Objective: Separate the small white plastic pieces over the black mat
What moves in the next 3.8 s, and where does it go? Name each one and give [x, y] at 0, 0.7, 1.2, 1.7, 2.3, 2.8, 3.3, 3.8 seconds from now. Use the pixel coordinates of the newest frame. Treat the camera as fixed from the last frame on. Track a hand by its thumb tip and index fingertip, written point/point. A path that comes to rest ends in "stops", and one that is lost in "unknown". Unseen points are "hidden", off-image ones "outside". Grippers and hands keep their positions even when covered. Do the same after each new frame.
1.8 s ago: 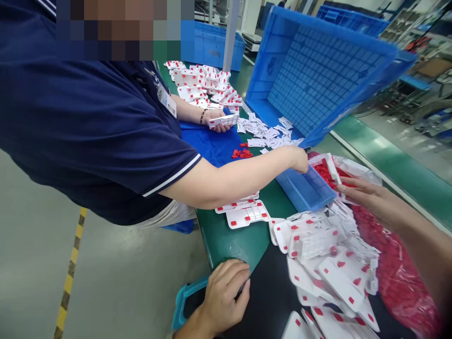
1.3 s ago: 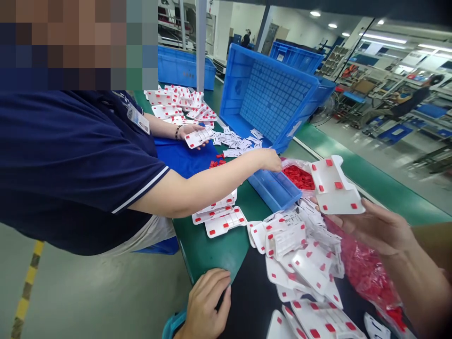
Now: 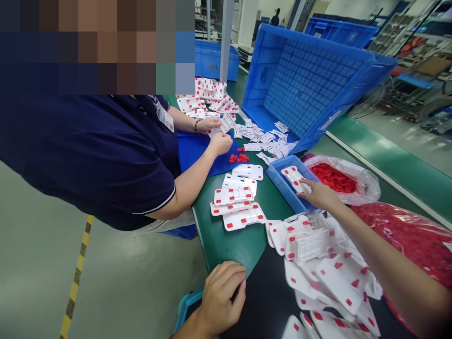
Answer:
white plastic plate with red inserts: [296, 180] [335, 169] [347, 187] outside outside outside outside outside
left hand: [240, 282]/[249, 278] [240, 281]/[249, 278] [240, 283]/[249, 282] [278, 331]/[289, 332] outside outside outside outside
right hand: [297, 192]/[301, 181] [354, 176]/[332, 170] [354, 194]/[337, 189] outside outside outside outside outside

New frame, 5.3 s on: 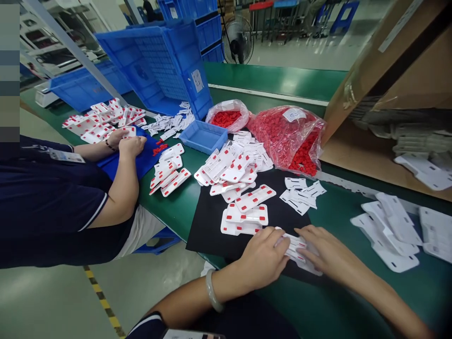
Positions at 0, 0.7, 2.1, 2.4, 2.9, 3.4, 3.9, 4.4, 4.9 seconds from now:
white plastic plate with red inserts: [299, 251] [303, 263] [285, 256] [286, 249] [282, 256] [287, 251] [277, 254] [266, 256] [269, 243]
left hand: [289, 257]/[291, 240] [292, 261]/[292, 256] [281, 262]/[285, 254] [283, 269]/[278, 253] [277, 267]/[269, 260] [278, 258]/[274, 254] [273, 263]/[270, 246] [256, 259]/[255, 257] [264, 264]/[241, 221]
right hand: [299, 247]/[294, 232] [310, 268]/[301, 252] [289, 267]/[287, 254] [291, 264]/[296, 254] [290, 267]/[284, 249] [291, 261]/[291, 247] [283, 264]/[276, 245] [270, 267]/[266, 250] [278, 256]/[280, 243]

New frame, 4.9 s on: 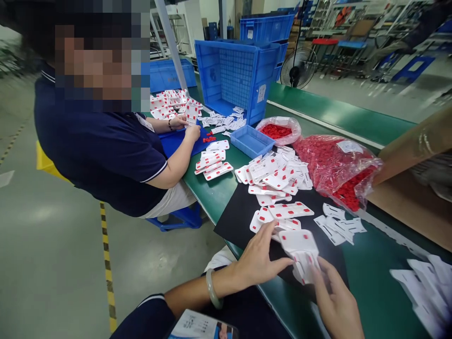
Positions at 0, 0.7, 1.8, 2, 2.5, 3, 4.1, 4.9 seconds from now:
white plastic plate with red inserts: [301, 252] [302, 270] [301, 266] [303, 266] [292, 258] [288, 255] [301, 250] [299, 254]
left hand: [296, 268]/[282, 222] [293, 271]/[288, 265] [292, 267]/[286, 261] [287, 264]/[287, 261] [281, 259]/[284, 250] [280, 258]/[283, 256] [296, 254]/[298, 245] [291, 249]/[293, 237]
right hand: [310, 267]/[310, 258] [308, 280]/[306, 264] [306, 277]/[304, 261] [307, 274]/[304, 263] [300, 271]/[297, 249] [294, 263]/[289, 250] [308, 258]/[304, 247] [317, 269]/[314, 259]

